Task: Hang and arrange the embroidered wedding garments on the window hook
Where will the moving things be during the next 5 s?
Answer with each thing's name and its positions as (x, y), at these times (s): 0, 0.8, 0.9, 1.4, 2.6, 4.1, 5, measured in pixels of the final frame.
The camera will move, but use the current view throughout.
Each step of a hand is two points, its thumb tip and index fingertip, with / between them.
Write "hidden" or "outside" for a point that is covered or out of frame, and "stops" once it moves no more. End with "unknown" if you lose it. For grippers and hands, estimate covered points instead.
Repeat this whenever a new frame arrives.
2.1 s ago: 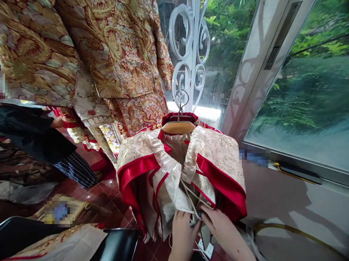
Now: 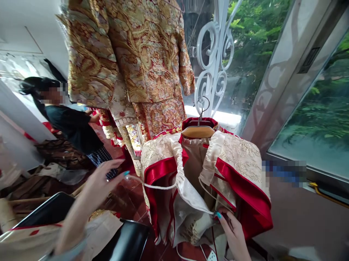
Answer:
cream embroidered skirt with red trim: (201, 190) (195, 193) (195, 192) (195, 194) (192, 190) (195, 189) (195, 192)
left hand: (133, 168)/(130, 158) (138, 147)/(138, 151) (137, 143)/(139, 140) (171, 155)/(169, 162) (211, 245)/(211, 239) unknown
right hand: (219, 215)/(216, 213) (224, 214)/(221, 214) (222, 214)/(220, 214) (217, 216)/(213, 218) (216, 218)/(212, 219) (214, 220)/(211, 220) (209, 217)/(206, 218)

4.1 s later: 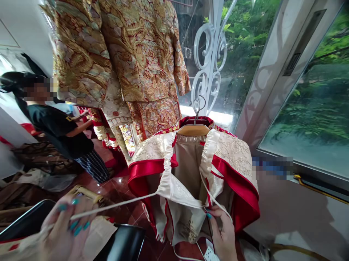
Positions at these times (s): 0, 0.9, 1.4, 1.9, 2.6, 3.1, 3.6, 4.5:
right hand: (212, 216)/(209, 217) (208, 213)/(204, 215) (207, 210)/(203, 213) (205, 207)/(200, 211) (205, 212)/(201, 211) (252, 225)/(248, 227) (219, 221)/(216, 226) (195, 202)/(194, 206)

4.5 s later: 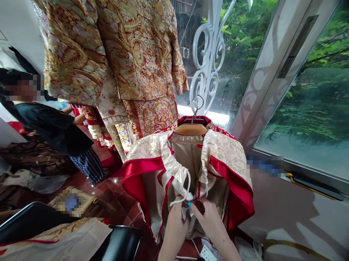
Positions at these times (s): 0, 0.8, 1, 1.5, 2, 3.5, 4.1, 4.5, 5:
cream embroidered skirt with red trim: (188, 185) (187, 184) (187, 185) (188, 184) (187, 184) (194, 174) (191, 174) (203, 178) (195, 173)
left hand: (186, 214)/(189, 197) (201, 205)/(202, 210) (200, 205)/(199, 217) (198, 193)/(197, 208) (198, 165)/(194, 180) (209, 130)/(211, 127) (208, 131)/(211, 128) (212, 130)/(216, 127) (212, 130)/(213, 127)
right hand: (192, 201)/(191, 205) (207, 209)/(202, 205) (204, 208)/(201, 203) (198, 203)/(192, 199) (191, 191)/(188, 186) (260, 158)/(257, 143) (251, 162)/(251, 158) (291, 139)/(280, 136) (263, 148)/(267, 135)

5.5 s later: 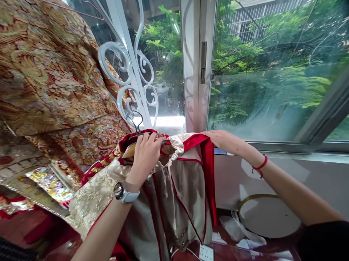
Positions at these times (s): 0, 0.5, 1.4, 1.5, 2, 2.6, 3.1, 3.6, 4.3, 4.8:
cream embroidered skirt with red trim: (150, 194) (154, 193) (154, 197) (156, 200) (159, 213) (163, 216) (148, 227) (150, 224) (155, 222) (156, 216)
left hand: (159, 143)/(163, 140) (159, 144)/(164, 141) (159, 146)/(164, 139) (147, 148)/(152, 138) (120, 158)/(104, 169) (107, 158)/(100, 166) (84, 157)/(81, 167) (47, 216)/(56, 208) (60, 217)/(73, 210) (102, 160)/(98, 165)
right hand: (208, 142)/(198, 139) (205, 145)/(193, 136) (208, 160)/(200, 155) (208, 158)/(201, 149) (167, 150)/(167, 149) (172, 133)/(167, 133) (103, 184)/(106, 176) (93, 196)/(112, 184) (120, 172)/(119, 170) (156, 150)/(163, 152)

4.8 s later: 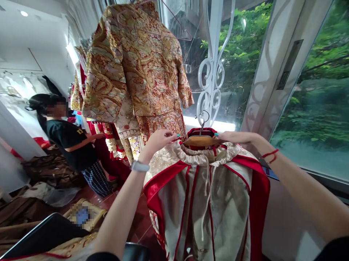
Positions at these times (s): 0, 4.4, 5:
cream embroidered skirt with red trim: (205, 197) (205, 186) (205, 188)
left hand: (175, 138)/(170, 141) (197, 193)/(197, 188) (203, 193)/(202, 204)
right hand: (214, 144)/(218, 149) (201, 164)/(202, 174) (214, 160)/(211, 166)

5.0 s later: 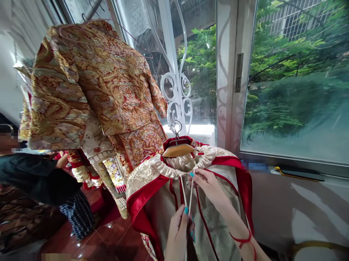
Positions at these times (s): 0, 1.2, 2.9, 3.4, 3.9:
cream embroidered skirt with red trim: (189, 203) (189, 196) (187, 195) (186, 206) (190, 205)
left hand: (187, 210)/(190, 222) (142, 197)/(126, 184) unknown
right hand: (191, 172)/(192, 177) (211, 163)/(209, 148) (195, 176)/(189, 181) (172, 162)/(171, 172) (197, 195)/(188, 188)

